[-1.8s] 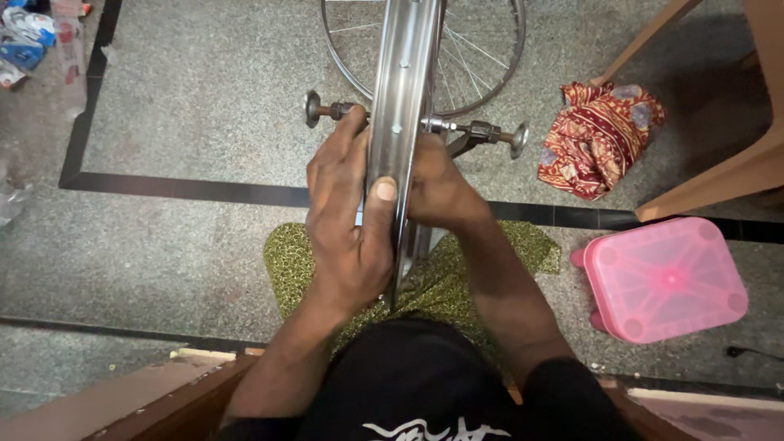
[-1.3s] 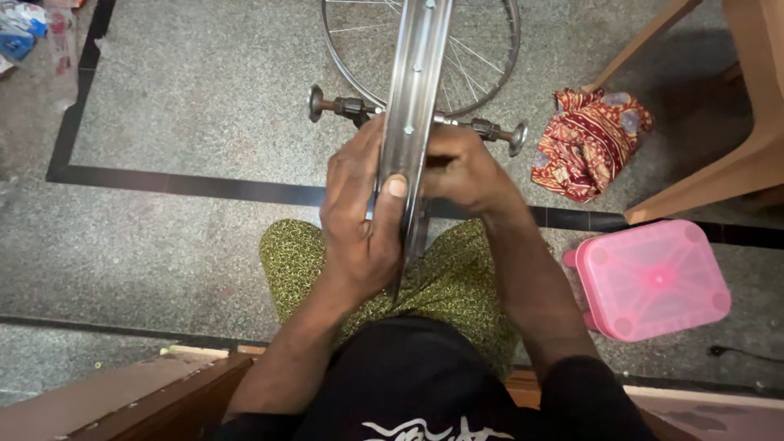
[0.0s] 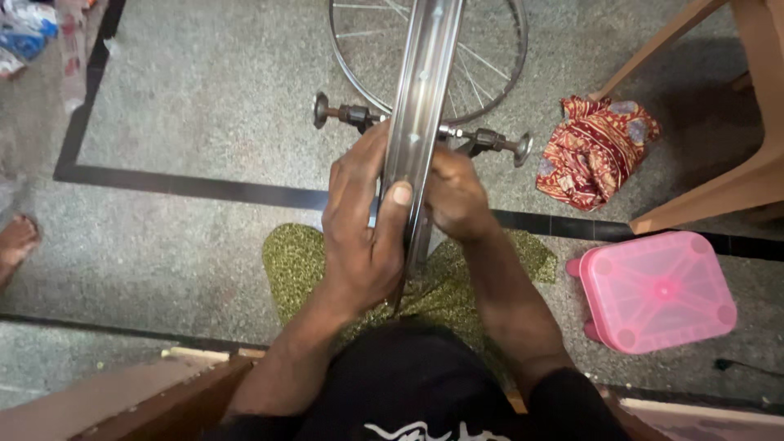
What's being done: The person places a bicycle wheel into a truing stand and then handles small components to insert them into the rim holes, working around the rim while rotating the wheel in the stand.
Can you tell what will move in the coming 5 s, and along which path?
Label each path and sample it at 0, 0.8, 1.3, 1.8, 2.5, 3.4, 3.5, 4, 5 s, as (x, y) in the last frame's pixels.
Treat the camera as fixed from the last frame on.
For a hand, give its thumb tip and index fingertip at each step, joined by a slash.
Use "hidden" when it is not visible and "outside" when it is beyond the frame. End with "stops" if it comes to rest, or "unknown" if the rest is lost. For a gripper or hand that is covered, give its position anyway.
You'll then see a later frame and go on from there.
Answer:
chrome bicycle wheel: (420, 118) (424, 123) (430, 123) (427, 135) (408, 188) stops
ring-shaped metal spoke wrench: hidden hidden hidden (470, 205) (479, 274) stops
left hand: (395, 188)/(396, 135) (399, 196)/(398, 142) (403, 208)/(399, 157) (431, 89)/(415, 49) (383, 254)/(389, 257) (378, 246)/(384, 243) (390, 250)/(391, 245) unknown
right hand: (419, 178)/(393, 170) (418, 181)/(412, 171) (408, 201)/(428, 200) (477, 219)/(479, 217) (474, 278)/(478, 283) (466, 280)/(473, 278) stops

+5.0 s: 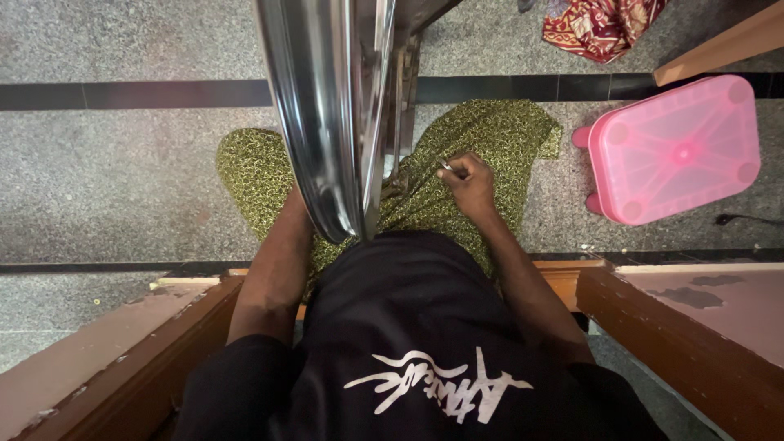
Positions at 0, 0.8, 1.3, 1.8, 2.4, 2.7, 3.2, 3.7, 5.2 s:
ring-shaped metal spoke wrench: (448, 167) (446, 167) (447, 165) (447, 166) (451, 161) (451, 160) (446, 158) (425, 187) (386, 234)
right hand: (440, 171)/(449, 176) (438, 171)/(447, 177) (438, 171)/(448, 176) (438, 171)/(446, 176) (451, 159)/(448, 156) (452, 159)/(449, 149) (448, 163)/(446, 149) (420, 188)/(412, 183) (367, 264)/(380, 248)

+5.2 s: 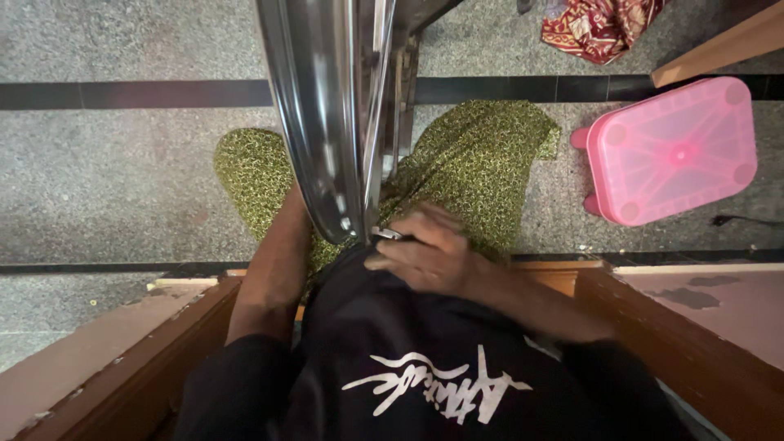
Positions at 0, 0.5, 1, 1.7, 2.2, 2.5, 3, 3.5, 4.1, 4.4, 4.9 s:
chrome bicycle wheel: (331, 67) (331, 69) (323, 70) (330, 58) (333, 28) (337, 24) (345, 21) (337, 13) (339, 15) (290, 3) (301, 17)
ring-shaped metal spoke wrench: (387, 233) (381, 227) (380, 201) (394, 168) hidden hidden hidden hidden hidden hidden hidden
right hand: (369, 264)/(382, 247) (356, 254)/(375, 243) (378, 226)/(382, 210) (395, 176)/(395, 162) (354, 146)/(335, 118) (332, 166)/(321, 90) (304, 203)/(339, 181) (297, 127)/(298, 100) (338, 98)/(359, 74) (332, 91)/(306, 86) (274, 163)/(315, 152)

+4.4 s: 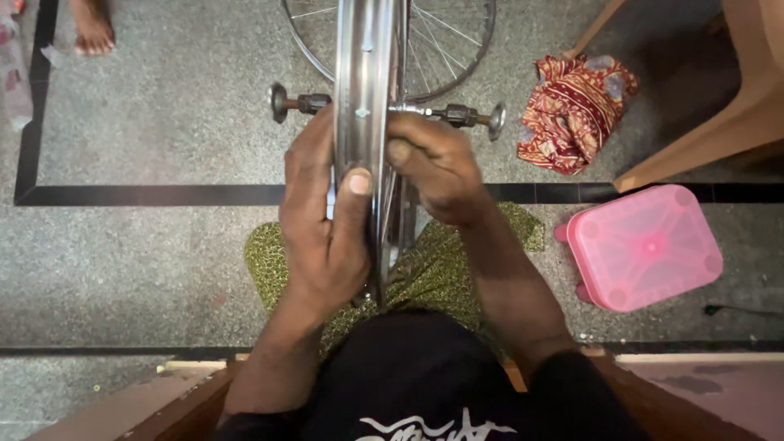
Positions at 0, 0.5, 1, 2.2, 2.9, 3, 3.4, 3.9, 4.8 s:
chrome bicycle wheel: (370, 113) (376, 118) (383, 116) (376, 147) (372, 153) (391, 148) (417, 117) (398, 132) (398, 132)
ring-shaped metal spoke wrench: hidden hidden hidden hidden hidden hidden (486, 179) (501, 241) (494, 258)
left hand: (352, 185)/(353, 130) (358, 189)/(360, 131) (366, 185)/(368, 128) (400, 43)/(384, 1) outside/(419, 21) outside (439, 112)/(435, 70) (363, 231)/(375, 233) (368, 235)/(375, 234)
right hand: (390, 157)/(373, 156) (358, 189)/(383, 183) (367, 169)/(382, 145) (411, 218)/(387, 198) (402, 171)/(423, 171) (427, 159)/(438, 161) (487, 187)/(488, 178) (484, 242)/(479, 238) (482, 255)/(482, 260)

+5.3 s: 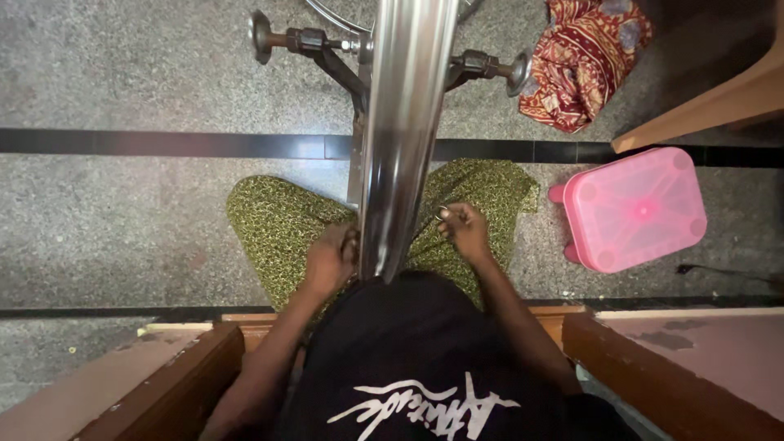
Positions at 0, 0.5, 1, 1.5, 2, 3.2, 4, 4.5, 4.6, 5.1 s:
chrome bicycle wheel: (404, 86) (404, 86) (404, 86) (404, 86) (404, 86) (404, 86) (388, 52) (426, 43) (424, 35) (443, 43)
ring-shaped metal spoke wrench: (442, 214) (445, 214) (474, 194) (517, 4) (498, 17) (496, 85) (524, 13) (503, 145) (538, 73) (491, 134)
left hand: (349, 241)/(357, 223) (355, 275)/(357, 235) (362, 282)/(357, 241) (359, 269)/(352, 257) (358, 259)/(350, 254) (276, 15)/(270, 43) (402, 256)/(379, 195) (413, 219)/(407, 188) (413, 217)/(404, 178) (430, 217)/(424, 200)
right hand: (448, 212)/(444, 212) (446, 214)/(443, 215) (494, 185)/(490, 185) (495, 6)/(486, 25) (473, 32)/(479, 53) (472, 62)/(477, 65) (494, 11)/outside (482, 115)/(492, 88) (519, 54)/(527, 33) (470, 126)/(474, 106)

